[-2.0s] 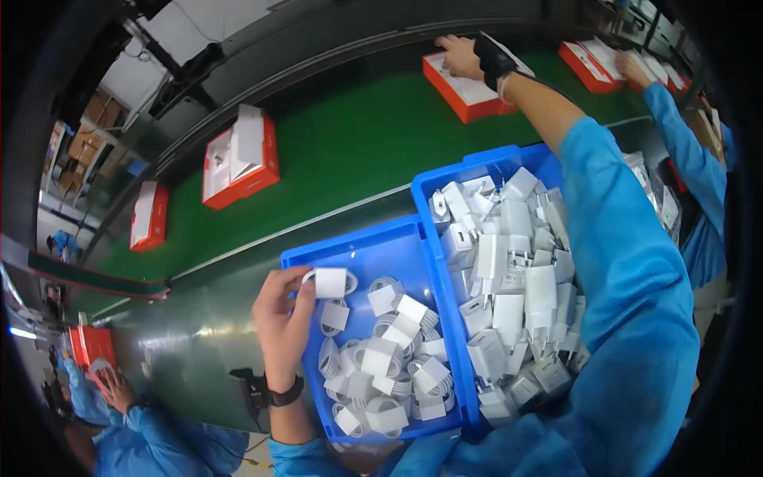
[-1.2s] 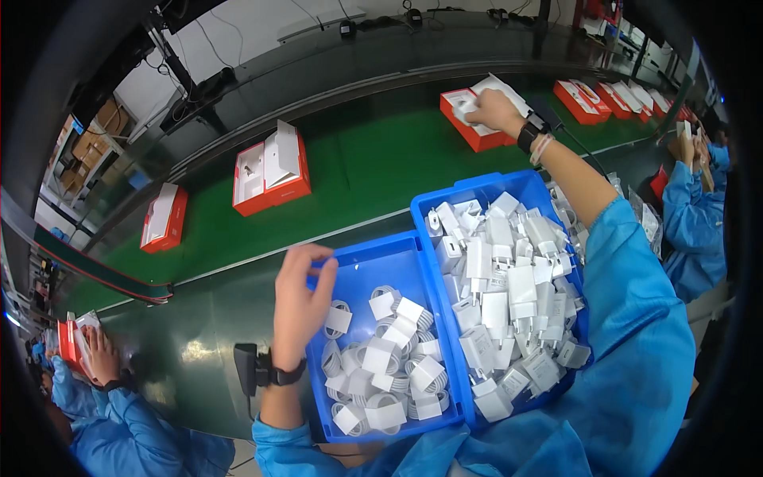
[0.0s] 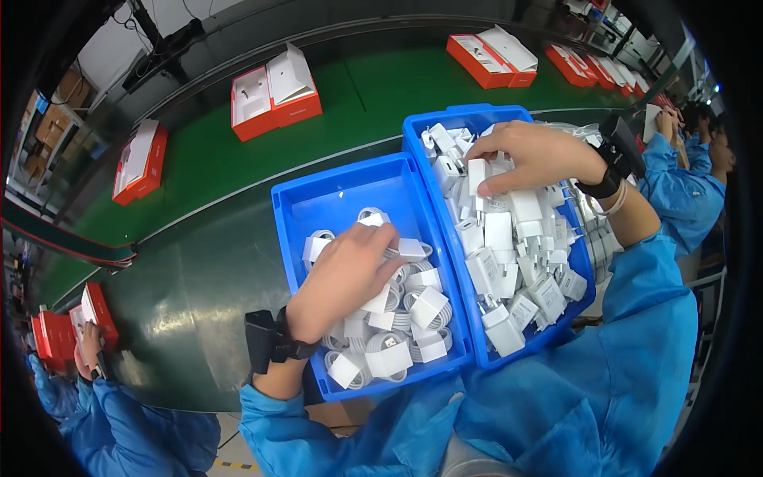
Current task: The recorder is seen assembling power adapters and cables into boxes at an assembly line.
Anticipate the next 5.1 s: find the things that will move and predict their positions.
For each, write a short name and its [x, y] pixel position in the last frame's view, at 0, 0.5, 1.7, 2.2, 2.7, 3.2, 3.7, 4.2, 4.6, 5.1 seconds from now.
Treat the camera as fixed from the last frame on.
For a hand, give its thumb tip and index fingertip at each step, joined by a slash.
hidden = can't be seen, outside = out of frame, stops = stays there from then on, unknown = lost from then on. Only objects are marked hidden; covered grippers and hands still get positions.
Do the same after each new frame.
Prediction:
coiled white cable with paper sleeve: [410, 250] [383, 245] [327, 204] [329, 205] [295, 190] [450, 213] outside [369, 60] [376, 64] hidden
white power adapter: [478, 179] [481, 185] [301, 61] [314, 66] hidden hidden hidden hidden hidden hidden
left hand: [399, 265]/[387, 246] [382, 256]/[382, 231] [333, 213]/[324, 187] [332, 215]/[324, 189] [295, 187]/[282, 169] [399, 286]/[370, 189] [262, 191]/[260, 181] [273, 198]/[266, 184] [267, 202]/[265, 190] [245, 207]/[248, 201]
right hand: [488, 194]/[474, 159] [492, 188]/[472, 164] [309, 63]/[297, 46] [318, 65]/[309, 62] [303, 180]/[263, 175] [457, 246]/[409, 164] outside [373, 86]/[373, 70] [371, 85]/[380, 74] [515, 103]/[498, 90]

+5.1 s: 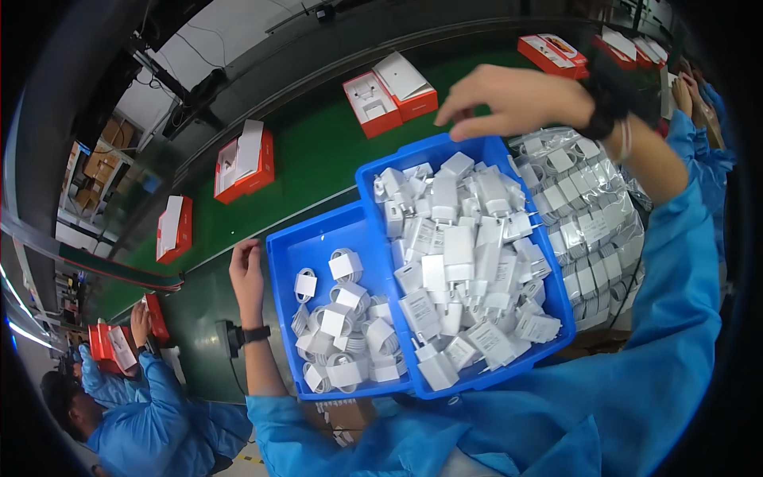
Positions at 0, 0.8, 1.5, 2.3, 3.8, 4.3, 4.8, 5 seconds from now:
white power adapter: [445, 198] [445, 198] [445, 198] [446, 183] [437, 193] [431, 200] outside [320, 83]
left hand: [258, 247]/[260, 242] [329, 218]/[319, 216] [320, 213]/[311, 214] [346, 225]/[344, 208] [282, 376]/[183, 380] [341, 241]/[332, 227] [354, 269]/[343, 239] [345, 269]/[338, 236]
right hand: [455, 135]/[444, 121] [468, 156]/[462, 138] [453, 138]/[444, 131] [434, 210]/[417, 173] [434, 208]/[417, 178] [447, 206]/[431, 185] outside [329, 86]/[312, 67]

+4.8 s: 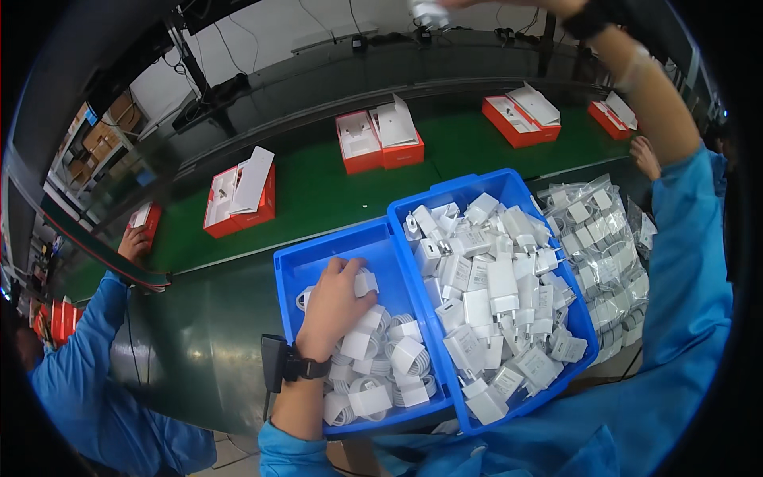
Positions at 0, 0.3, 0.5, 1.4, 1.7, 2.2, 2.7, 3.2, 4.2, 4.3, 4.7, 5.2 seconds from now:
white power adapter: [428, 11] [357, 104] [363, 114] hidden hidden hidden hidden hidden hidden hidden hidden hidden
coiled white cable with paper sleeve: [364, 283] [357, 278] [357, 276] [333, 269] [349, 234] [428, 191] [601, 181] [635, 186] [600, 177] [597, 176] [492, 100] [487, 112]
coiled white cable with paper sleeve: [305, 299] [305, 299] [305, 299] hidden hidden hidden hidden hidden hidden hidden [315, 298] [321, 299]
left hand: [372, 296]/[362, 263] [361, 295]/[359, 259] [362, 296]/[356, 261] [336, 289]/[315, 265] [326, 245]/[319, 225] [355, 197]/[366, 175] [287, 289]/[284, 275] [321, 297]/[314, 282] [315, 305]/[301, 282] [319, 306]/[304, 279] [322, 310]/[312, 284] [329, 306]/[320, 282]
right hand: [447, 6]/outside [367, 109]/[352, 87] [371, 119]/[358, 103] [327, 172]/[322, 173] [338, 257]/[338, 231] [361, 215]/[358, 191] [597, 185]/[600, 182] [538, 212]/[532, 198] [586, 187]/[585, 186] [592, 187]/[596, 181] [468, 119]/[473, 101] [470, 127]/[476, 118]

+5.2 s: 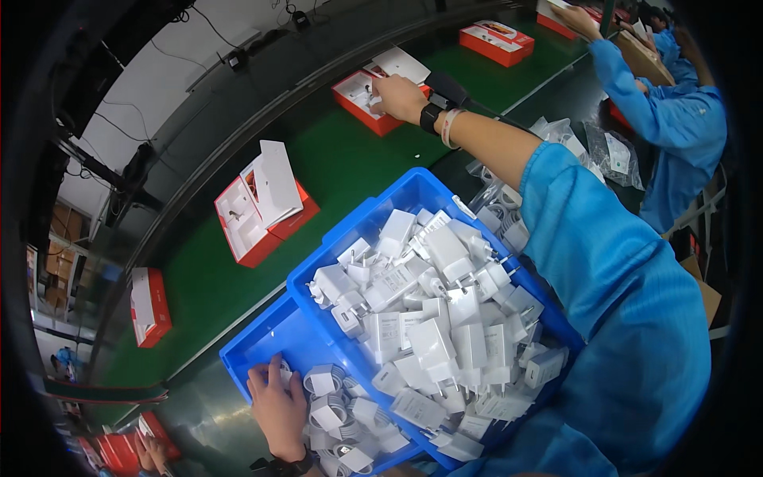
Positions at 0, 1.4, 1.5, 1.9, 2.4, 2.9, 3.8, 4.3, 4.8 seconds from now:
coiled white cable with paper sleeve: [284, 377] [268, 360] [269, 360] [275, 362] [290, 358] [293, 365] [271, 364] [259, 269] [366, 128]
white power adapter: [396, 233] [391, 216] [371, 213] [424, 178] [321, 132] [283, 117] hidden hidden hidden
left hand: [295, 379]/[276, 359] [276, 362]/[252, 346] [276, 359]/[249, 344] [288, 363]/[262, 345] [301, 363]/[277, 342] [306, 367]/[281, 348] [286, 361]/[241, 341] [297, 332]/[212, 317] [278, 346]/[251, 328]
right hand: [373, 108]/[378, 93] [396, 249]/[388, 194] [393, 251]/[360, 199] [433, 193]/[407, 183] unknown

